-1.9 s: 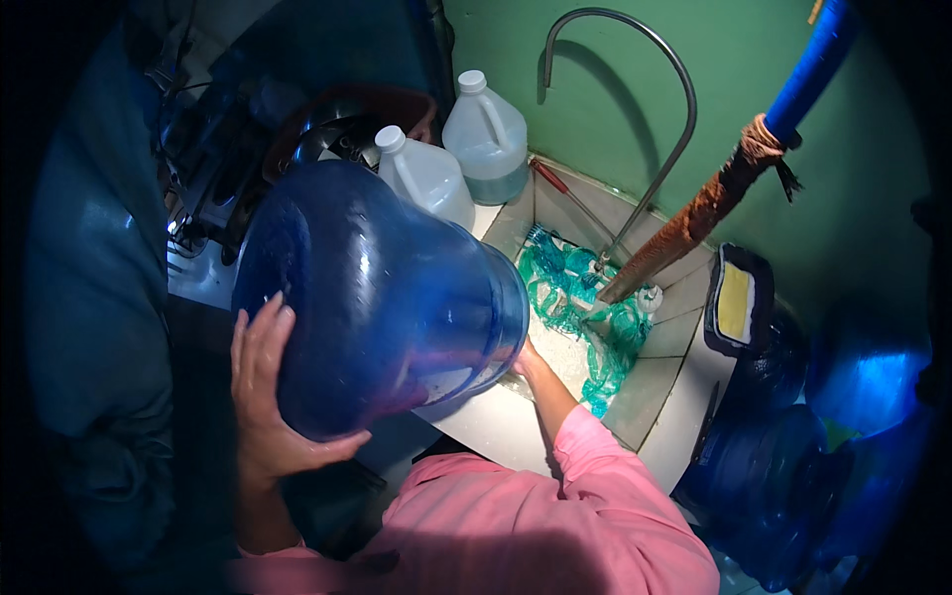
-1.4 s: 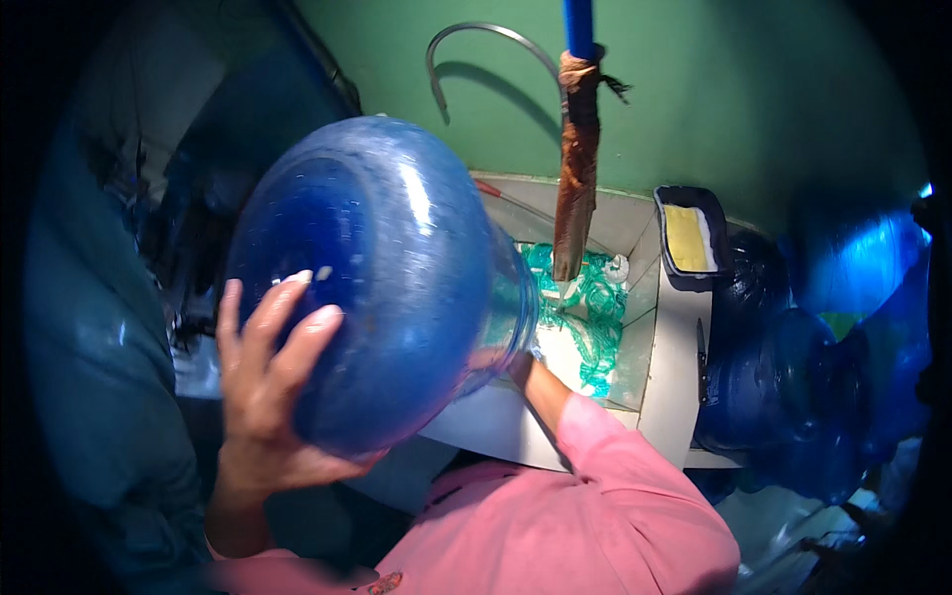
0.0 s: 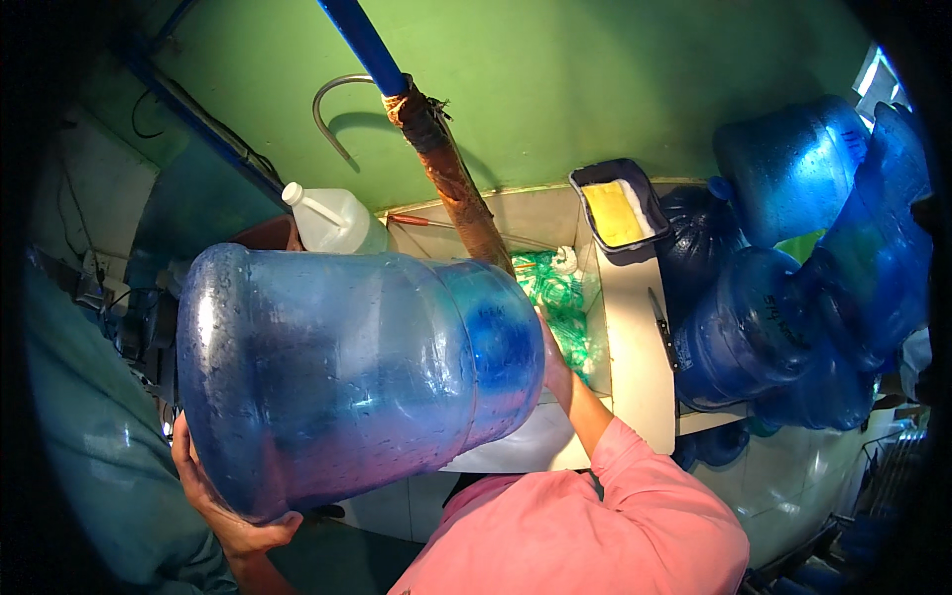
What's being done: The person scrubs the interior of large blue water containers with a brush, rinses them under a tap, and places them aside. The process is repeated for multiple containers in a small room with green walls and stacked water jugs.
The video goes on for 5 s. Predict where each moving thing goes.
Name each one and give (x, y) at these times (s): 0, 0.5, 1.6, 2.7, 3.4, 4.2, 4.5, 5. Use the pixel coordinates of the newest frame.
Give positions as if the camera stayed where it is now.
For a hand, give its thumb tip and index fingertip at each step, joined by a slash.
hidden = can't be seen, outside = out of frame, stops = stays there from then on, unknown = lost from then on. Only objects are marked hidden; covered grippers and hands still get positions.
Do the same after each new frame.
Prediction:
large blue water jug: (357, 372) (422, 361) (652, 426) (659, 418) (666, 415) (655, 485) (666, 479) (663, 515)
blue hose with brown cloth sleeve: (445, 171) (445, 171) (488, 172) (491, 194) (491, 189) (469, 183) (474, 191) (468, 206)
left hand: (292, 513)/(180, 407) (322, 497)/(229, 369) (543, 241)/(527, 231) (518, 277)/(514, 280) (499, 324)/(488, 339) (512, 257)/(509, 242) (513, 257)/(511, 255) (500, 297)/(491, 295)
right hand: (536, 308)/(505, 323) (603, 349)/(596, 340) (826, 376)/(869, 378) (835, 403)/(869, 375) (820, 411)/(819, 371) (732, 423)/(770, 369) (724, 403)/(784, 344) (715, 467)/(815, 418)

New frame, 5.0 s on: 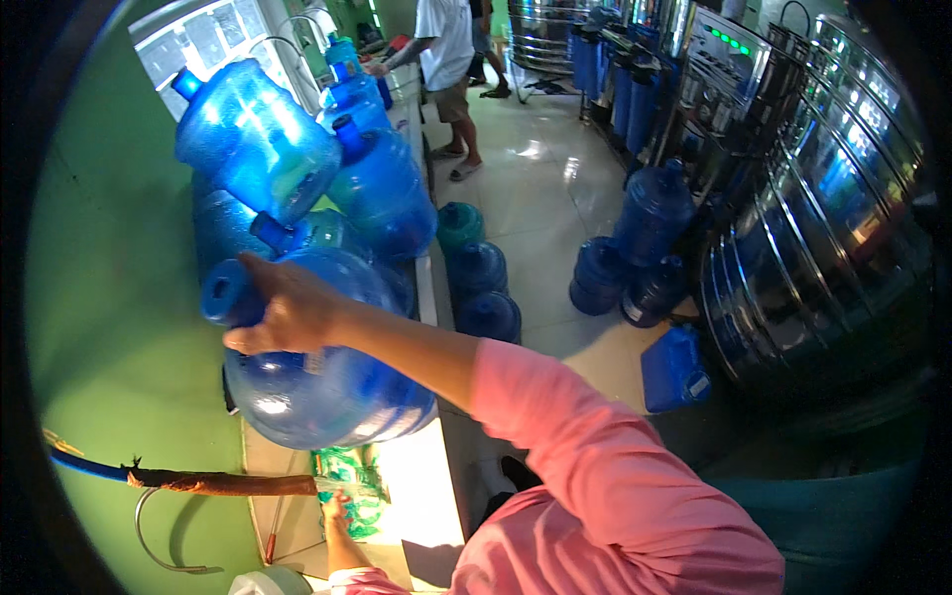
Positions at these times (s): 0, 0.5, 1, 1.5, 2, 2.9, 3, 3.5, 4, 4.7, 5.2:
large blue water jug: (330, 357) (572, 289) (699, 301) (676, 285) (675, 299) (643, 335) (635, 333) (623, 324) (623, 311) hidden hidden
large blue water jug: (488, 318) (488, 318) (488, 318) (488, 318) (488, 318) (488, 318) (488, 318) (488, 318) (503, 296) (371, 356) (276, 587)
left hand: (340, 486)/(344, 494) (354, 498)/(352, 504) (335, 411)/(335, 419) (455, 309)/(445, 306) (476, 313)/(465, 309) (497, 309)/(486, 300) (498, 315)/(484, 301) (497, 335)/(472, 321) (506, 304)/(489, 294) (330, 417)/(232, 405) (299, 594)/outside
right hand: (235, 344)/(239, 268) (660, 271)/(660, 218) (705, 289)/(713, 270) (684, 278)/(688, 259) (675, 304)/(685, 285) (652, 325)/(674, 318) (646, 326)/(668, 317) (638, 330)/(656, 326) (626, 341)/(636, 329) (471, 309)/(456, 307) (297, 442)/(280, 414)

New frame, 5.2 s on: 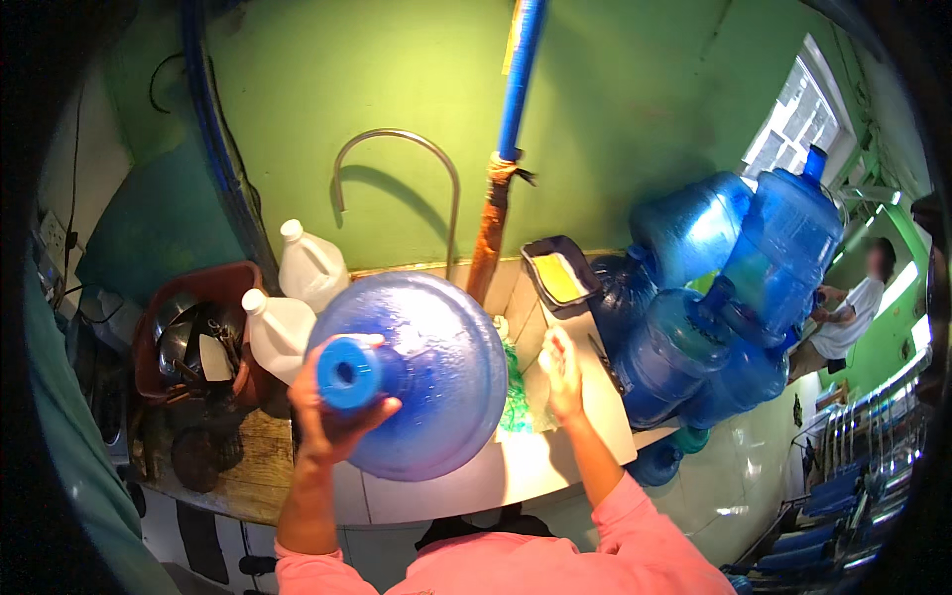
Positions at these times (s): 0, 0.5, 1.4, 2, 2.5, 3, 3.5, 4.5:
large blue water jug: (402, 375) (443, 380) (465, 382) (472, 389) (458, 386) (443, 384) (431, 376) (442, 378)
yellow sponge: (556, 277) (556, 277) (552, 287) (499, 379) (513, 371) (527, 382) (512, 388) (518, 392)
left hand: (400, 406)/(355, 340) (465, 369)/(443, 341) (481, 384)/(452, 350) (496, 386)/(487, 359) (500, 378)/(485, 357) (479, 375)/(455, 355) (468, 365)/(441, 347) (478, 374)/(465, 339)
right hand: (537, 357)/(555, 329) (445, 321)/(450, 312) (540, 284)/(548, 283) (484, 359)/(487, 349) (495, 353)/(490, 348) (511, 368)/(501, 373) (490, 362)/(482, 367) (498, 366)/(486, 370)

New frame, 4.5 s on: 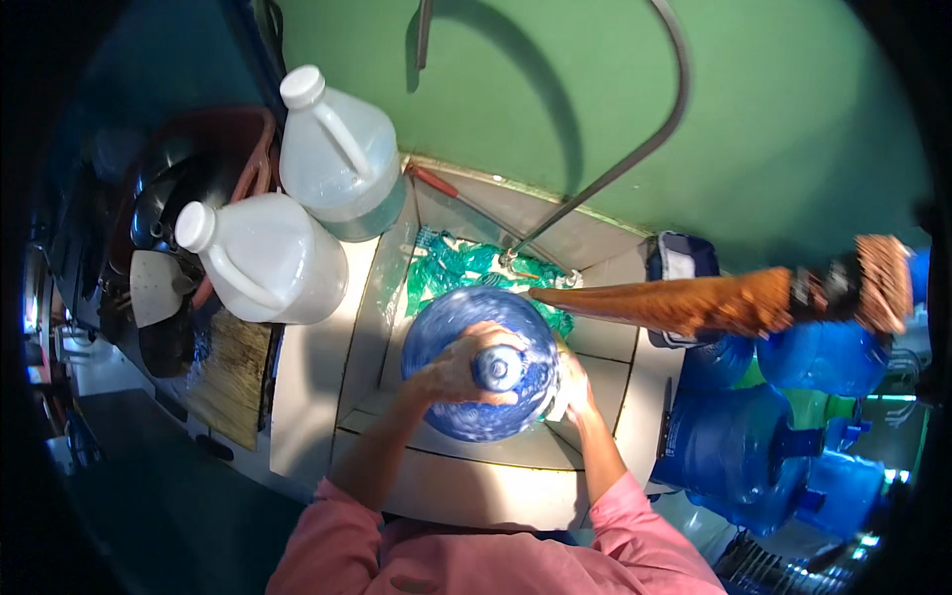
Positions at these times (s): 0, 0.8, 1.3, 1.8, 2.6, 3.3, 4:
large blue water jug: (480, 363) (442, 393) (517, 360) (525, 345) (527, 364) (528, 362) (508, 359)
blue hose with brown cloth sleeve: (714, 302) (714, 302) (649, 236) (582, 235) (683, 282) (827, 460) (748, 337)
yellow sponge: (558, 390) (633, 320) (682, 266) stops
left hand: (530, 393)/(537, 343) (177, 378)/(195, 326) (501, 316)/(494, 286) (518, 335)/(522, 294) (540, 370)/(540, 333) (565, 366)/(555, 330) (594, 326)/(586, 309)
right hand: (552, 354)/(536, 347) (548, 384)/(521, 377) (532, 305)/(570, 246) (443, 351)/(479, 335) (526, 331)/(539, 324) (641, 329)/(628, 327) (490, 335)/(505, 304)

